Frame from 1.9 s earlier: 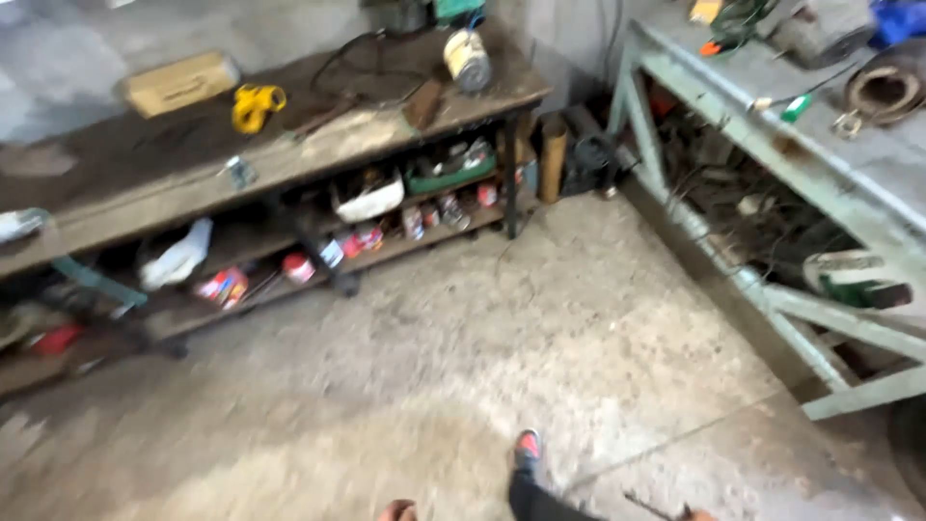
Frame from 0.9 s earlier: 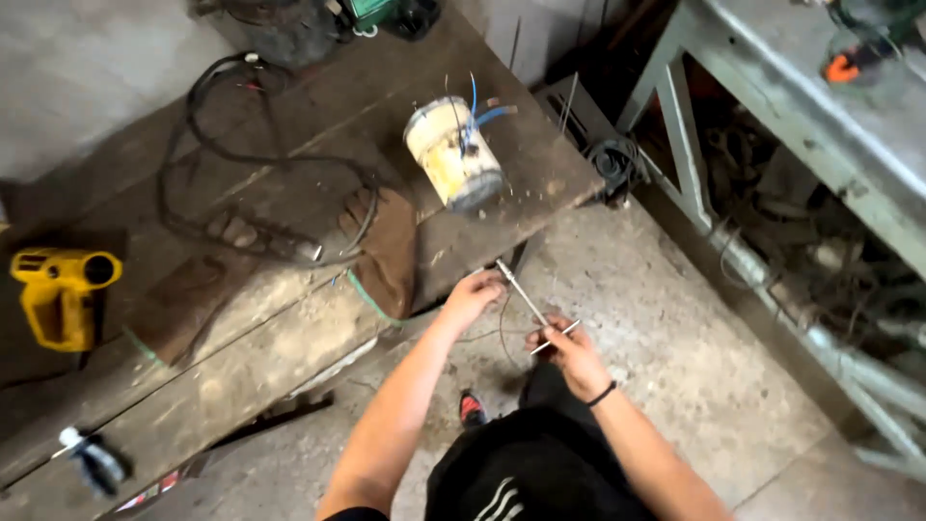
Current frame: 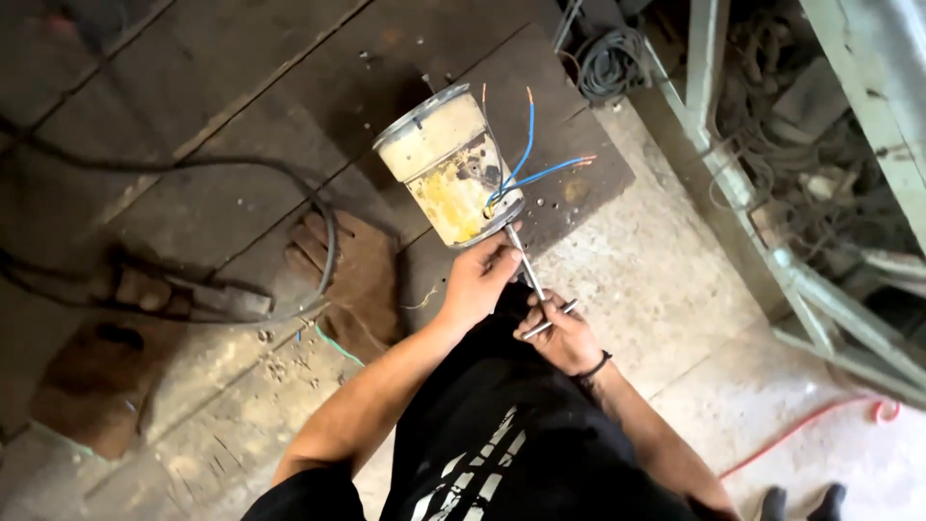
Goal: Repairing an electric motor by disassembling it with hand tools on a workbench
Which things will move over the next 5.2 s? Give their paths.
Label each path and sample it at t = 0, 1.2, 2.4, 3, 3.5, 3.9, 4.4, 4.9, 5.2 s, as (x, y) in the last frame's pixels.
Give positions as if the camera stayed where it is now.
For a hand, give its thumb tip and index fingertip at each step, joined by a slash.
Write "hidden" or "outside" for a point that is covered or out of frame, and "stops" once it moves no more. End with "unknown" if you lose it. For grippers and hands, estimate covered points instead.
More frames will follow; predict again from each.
metal T-handle socket wrench: (530, 272) (537, 272) (560, 247) (562, 262) (554, 257) (557, 262) (556, 266) stops
cream electric motor with blue wires: (449, 168) (460, 154) (472, 144) (467, 152) stops
left hand: (517, 254)/(514, 232) (522, 218)/(513, 180) (542, 200)/(529, 175) (524, 203)/(532, 177) (510, 252)/(498, 228) (550, 248)/(552, 250) (552, 249)/(552, 249) (563, 247)/(565, 229) (561, 241)/(568, 227)
right hand: (548, 304)/(531, 298) (558, 303)/(543, 297) (577, 283)/(581, 257) (581, 311)/(634, 275) (579, 301)/(560, 285) (591, 294)/(602, 271) (554, 327)/(567, 297) (560, 333)/(558, 314) (544, 355)/(543, 319)

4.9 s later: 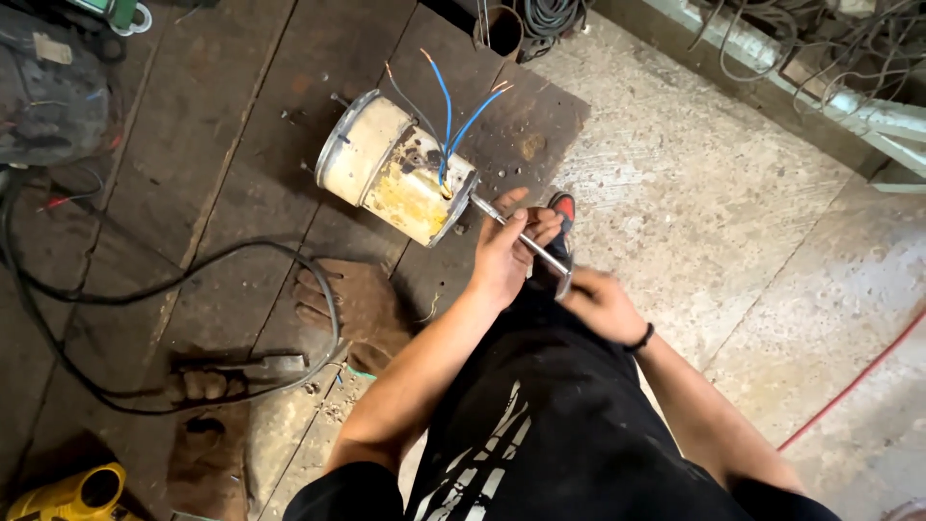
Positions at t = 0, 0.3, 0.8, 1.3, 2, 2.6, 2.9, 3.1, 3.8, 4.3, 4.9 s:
metal T-handle socket wrench: (521, 237) (522, 238) (518, 244) (516, 259) (511, 229) (518, 224) (522, 218) stops
left hand: (521, 213)/(522, 193) (518, 208)/(524, 190) (510, 199)/(520, 182) (527, 226)/(526, 207) (494, 208)/(508, 190) (497, 208)/(502, 179) (503, 200)/(507, 187) (496, 196)/(507, 175) (506, 195)/(505, 185) stops
right hand: (558, 296)/(550, 278) (546, 325)/(534, 290) (545, 312)/(534, 292) (524, 288)/(518, 295) (537, 256)/(535, 253) (528, 249)/(542, 240) (525, 243)/(541, 234) (532, 237)/(541, 230) (528, 231)/(544, 214) (521, 242)/(550, 226) (535, 235)/(548, 226)

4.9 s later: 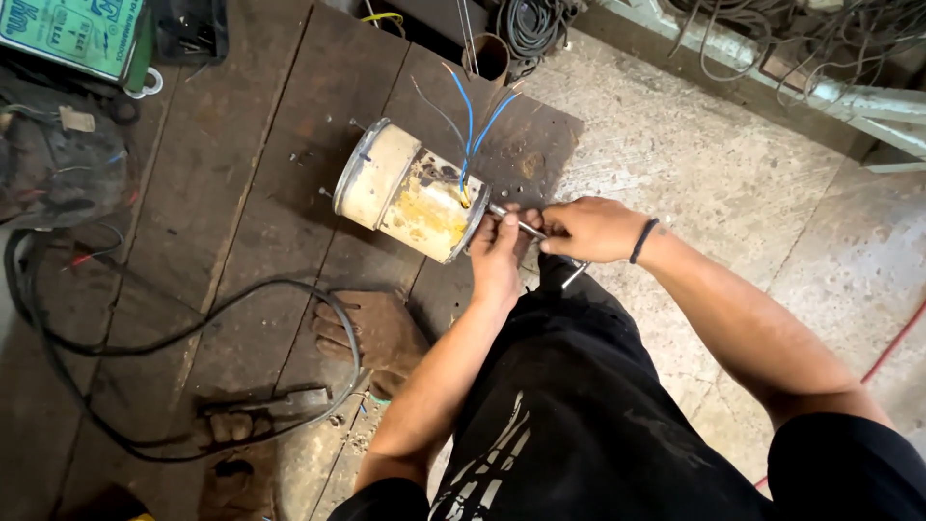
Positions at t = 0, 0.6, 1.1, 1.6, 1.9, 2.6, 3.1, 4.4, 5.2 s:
metal T-handle socket wrench: (534, 232) (538, 233) (539, 234) (463, 296) (399, 284) (367, 220) (355, 191) (344, 368) (305, 388)
long dark motor bolt: hidden hidden hidden (488, 203) (493, 200) (490, 206) (502, 211) (425, 311) (425, 311)
left hand: (514, 216)/(514, 205) (507, 217)/(510, 193) (508, 218)/(506, 187) (478, 275)/(486, 270) (436, 258)/(439, 248) (403, 195)/(392, 179) (407, 144)/(391, 144) (379, 343)/(367, 327) (376, 408)/(416, 366)
right hand: (543, 249)/(554, 240) (553, 251)/(558, 250) (547, 256)/(560, 250) (524, 194)/(521, 203) (496, 195)/(497, 205) (498, 213)/(500, 208) (522, 222)/(536, 237) (487, 308)/(480, 286) (454, 365)/(445, 340)

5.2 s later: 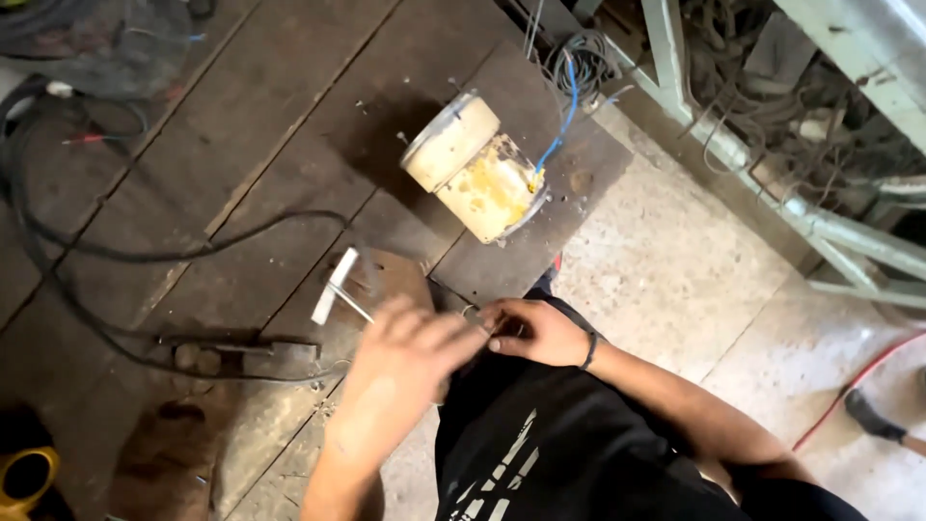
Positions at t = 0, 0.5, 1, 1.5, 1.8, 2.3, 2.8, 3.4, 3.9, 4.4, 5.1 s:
metal T-handle socket wrench: (369, 317) (536, 327) (536, 280) (538, 282) (525, 288) (538, 279) (564, 254) (591, 229) (598, 236) stops
cream electric motor with blue wires: (475, 168) (475, 168) (475, 168) (475, 168) (465, 183) (475, 167) (499, 149) (524, 133) stops
left hand: (431, 358)/(493, 320) (558, 316)/(569, 317) (534, 246)/(545, 248) (544, 246)/(540, 254) (494, 200)/(484, 168) (527, 141)/(517, 140) (570, 107)/(560, 118) (573, 242)/(571, 224) (596, 203)/(594, 215) (577, 205)/(578, 209) (590, 210)/(588, 210)
right hand: (490, 345)/(483, 320) (543, 346)/(527, 312) (559, 311)/(540, 299) (556, 309)/(546, 290) (549, 307)/(540, 290) (562, 298)/(546, 279) (548, 338)/(575, 254) (602, 256)/(602, 242) (596, 244)/(586, 256) (589, 243)/(615, 243) (608, 244)/(617, 232)

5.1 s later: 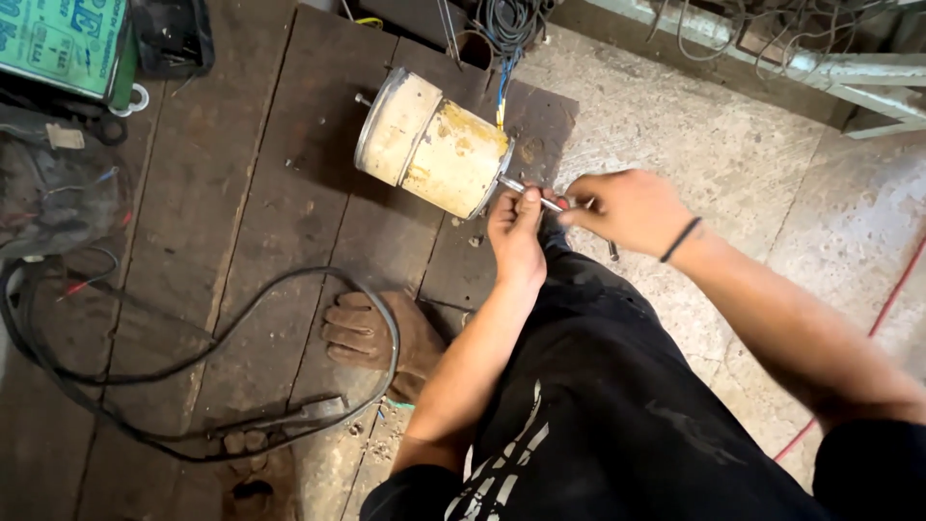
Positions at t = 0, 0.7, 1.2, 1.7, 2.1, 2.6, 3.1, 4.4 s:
left hand: (533, 187)/(534, 187) (556, 202)/(572, 197) (567, 199)/(570, 188) (538, 190)/(562, 178) (558, 186)/(566, 182) (560, 177)/(570, 170) (546, 183)/(560, 174) (541, 192)/(557, 185)
right hand: (559, 219)/(569, 199) (611, 245)/(620, 226) (579, 283)/(566, 260) (621, 250)/(573, 257) (593, 251)/(588, 225) (611, 221)/(610, 180) (608, 230)/(600, 187) (655, 207)/(624, 244)

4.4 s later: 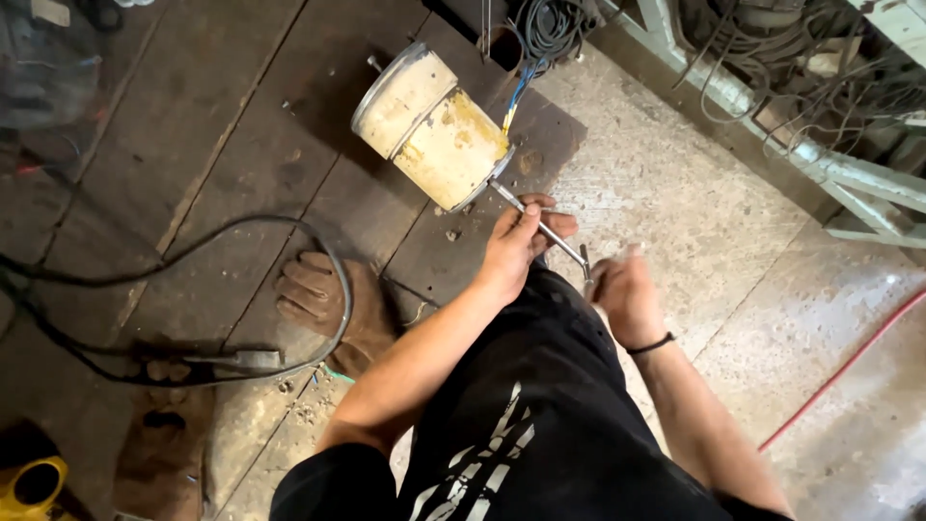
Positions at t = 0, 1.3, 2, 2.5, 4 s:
left hand: (531, 205)/(548, 202) (509, 205)/(523, 180) (521, 192)/(512, 195) stops
right hand: (635, 250)/(596, 276) (555, 255)/(547, 256) (549, 255)/(549, 241) (557, 263)/(557, 254) (551, 259)/(542, 245)

